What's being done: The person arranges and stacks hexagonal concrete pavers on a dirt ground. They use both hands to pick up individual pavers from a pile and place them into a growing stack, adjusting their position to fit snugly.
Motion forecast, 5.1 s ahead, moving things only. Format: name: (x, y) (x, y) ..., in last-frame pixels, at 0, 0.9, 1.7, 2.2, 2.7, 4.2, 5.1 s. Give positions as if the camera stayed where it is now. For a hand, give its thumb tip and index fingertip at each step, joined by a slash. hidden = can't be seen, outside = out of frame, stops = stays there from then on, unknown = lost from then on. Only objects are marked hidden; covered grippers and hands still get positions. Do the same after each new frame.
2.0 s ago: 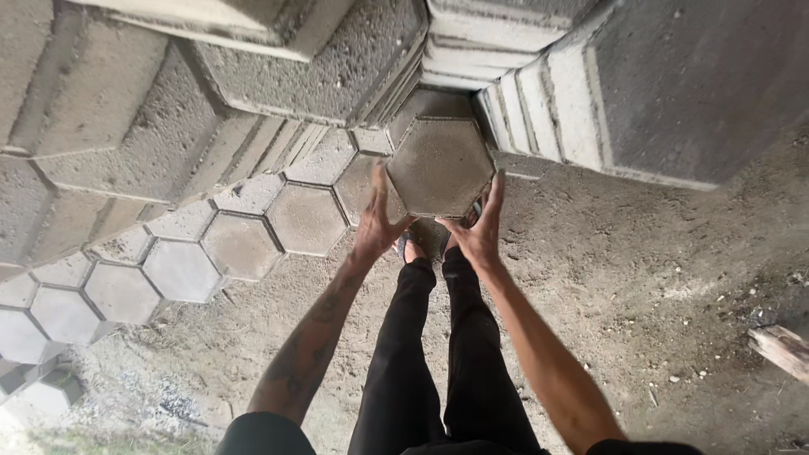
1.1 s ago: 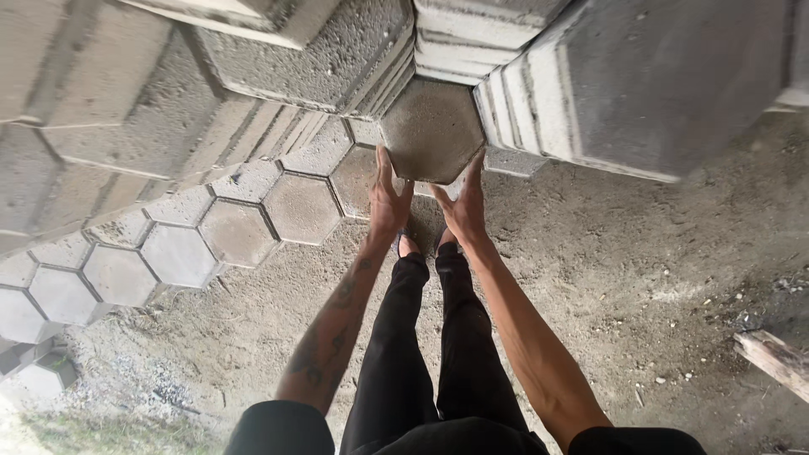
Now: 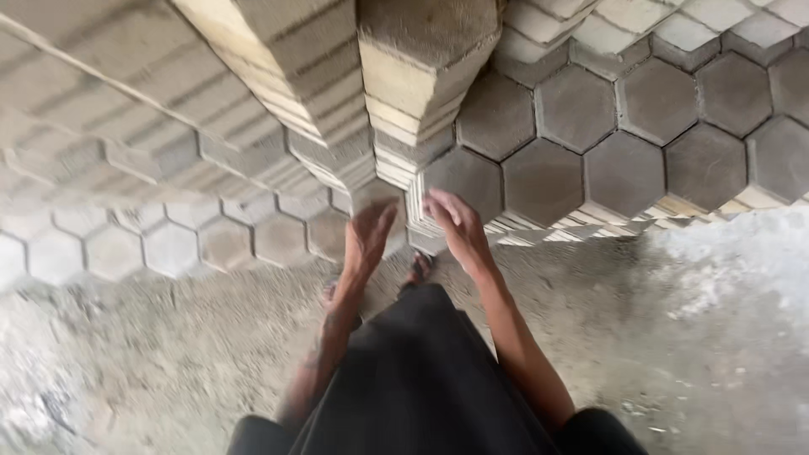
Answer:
brown-gray hexagonal concrete paver: (427, 20) (427, 20) (443, 37) (445, 52) (446, 50) (250, 437) (367, 230)
left hand: (395, 205)/(395, 200) (440, 115)/(393, 69) (452, 144)/(380, 84) (453, 145)/(365, 70) (450, 143)/(368, 64) outside (329, 222)/(335, 218)
right hand: (432, 202)/(430, 191) (502, 35)/(507, 13) (538, 42)/(527, 23) (481, 138)/(540, 16) (496, 121)/outside (237, 441)/(255, 395) (364, 263)/(404, 224)

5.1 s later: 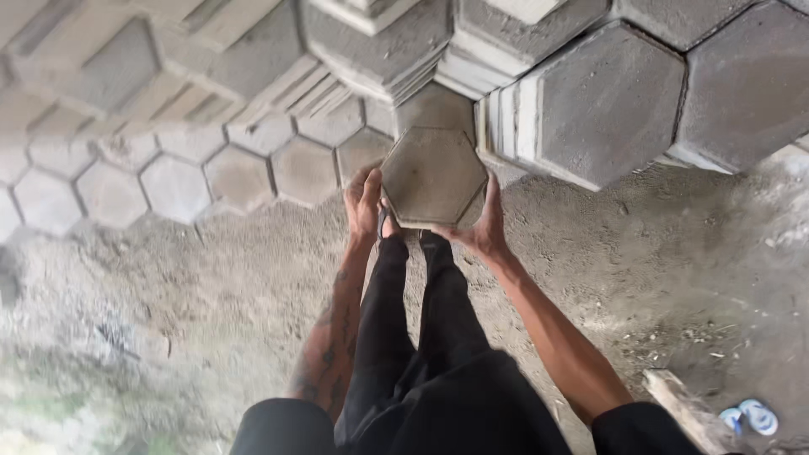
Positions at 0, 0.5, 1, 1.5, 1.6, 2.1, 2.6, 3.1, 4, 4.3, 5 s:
brown-gray hexagonal concrete paver: (434, 177) (436, 145) (444, 136) (446, 115) (446, 115) (459, 138) stops
left hand: (377, 168)/(385, 159) (394, 132)/(399, 125) (400, 161)/(408, 152) (398, 148)/(393, 120) (397, 147)/(393, 121) (400, 188)/(396, 207) (466, 209)/(470, 194) outside outside (749, 10)/outside (748, 43)/outside
right hand: (431, 229)/(488, 167) (419, 196)/(488, 159) (431, 190)/(474, 173) (431, 174)/(471, 157) (432, 172)/(471, 155) (449, 203)/(453, 206) (565, 193)/(547, 176) outside outside outside outside

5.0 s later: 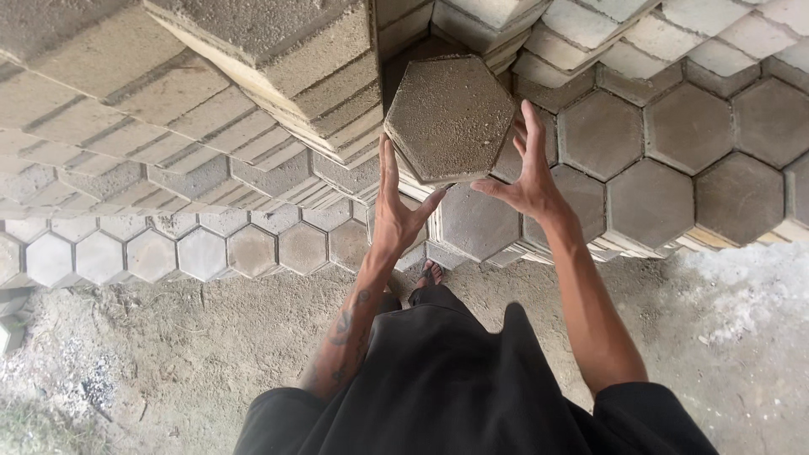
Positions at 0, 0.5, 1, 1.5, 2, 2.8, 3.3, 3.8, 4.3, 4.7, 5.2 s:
rough dark brown hexagonal paver: (450, 118) (455, 114) (453, 114) (450, 129) (383, 258) (387, 244) (394, 237) (396, 217) (397, 217) (404, 225) (404, 225)
left hand: (445, 192)/(386, 137) (446, 184)/(388, 124) (452, 189)/(386, 114) (436, 199)/(384, 125) (370, 317)/(331, 241) (368, 276)/(359, 225) (372, 267)/(360, 237) (373, 245)/(363, 217) (377, 245)/(364, 215) (376, 270)/(379, 267) (421, 201)/(409, 177)
right hand: (469, 187)/(526, 101) (483, 183)/(517, 90) (479, 179)/(516, 78) (477, 189)/(514, 107) (393, 312)/(439, 237) (384, 282)/(427, 247) (388, 273)/(419, 260) (390, 259)/(418, 247) (393, 255)/(420, 244) (400, 273)/(410, 257) (487, 169)/(493, 154)

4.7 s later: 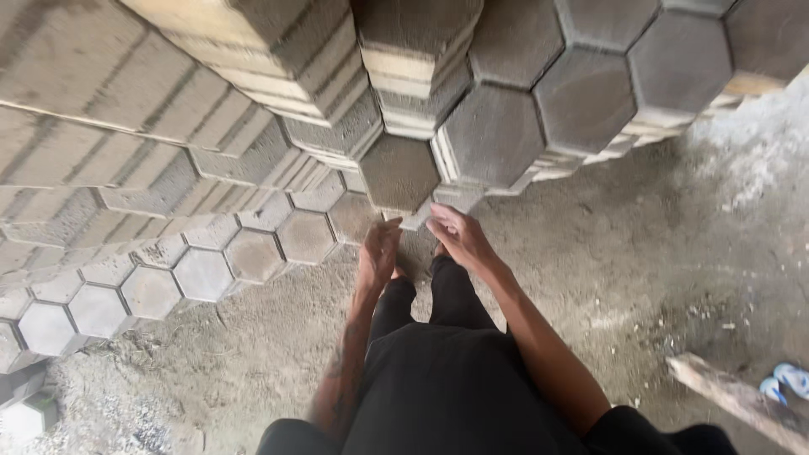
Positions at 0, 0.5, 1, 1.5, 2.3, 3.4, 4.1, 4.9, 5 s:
brown hexagonal concrete paver: (417, 15) (417, 15) (417, 15) (434, 27) (440, 35) (440, 35) (416, 187) (407, 196) (408, 192)
left hand: (399, 228)/(399, 226) (438, 123)/(411, 102) (447, 77)/(403, 58) (438, 92)/(392, 67) (465, 116)/(383, 69) (463, 114)/(374, 60) (409, 256)/(357, 184) (391, 237)/(359, 193) (392, 235)/(362, 195)
right hand: (427, 223)/(431, 205) (506, 59)/(503, 43) outside (503, 48)/(498, 41) (488, 119)/(521, 15) (488, 89)/outside (439, 250)/(474, 160) (406, 241)/(456, 202) (410, 237)/(449, 208)

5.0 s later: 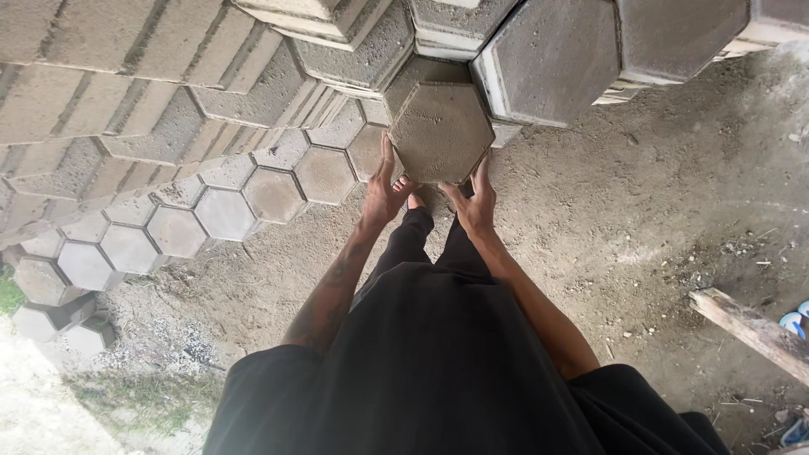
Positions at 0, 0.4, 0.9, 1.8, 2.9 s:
brown hexagonal concrete paver: (441, 133) (442, 119) (433, 101) (462, 97) (462, 97)
left hand: (421, 183)/(387, 138) (416, 172)/(392, 130) (410, 158)/(381, 114) (459, 32)/(430, 1) (488, 28)/(435, 12)
right hand: (441, 185)/(488, 152) (440, 173)/(486, 142) (432, 157)/(479, 127) outside outside

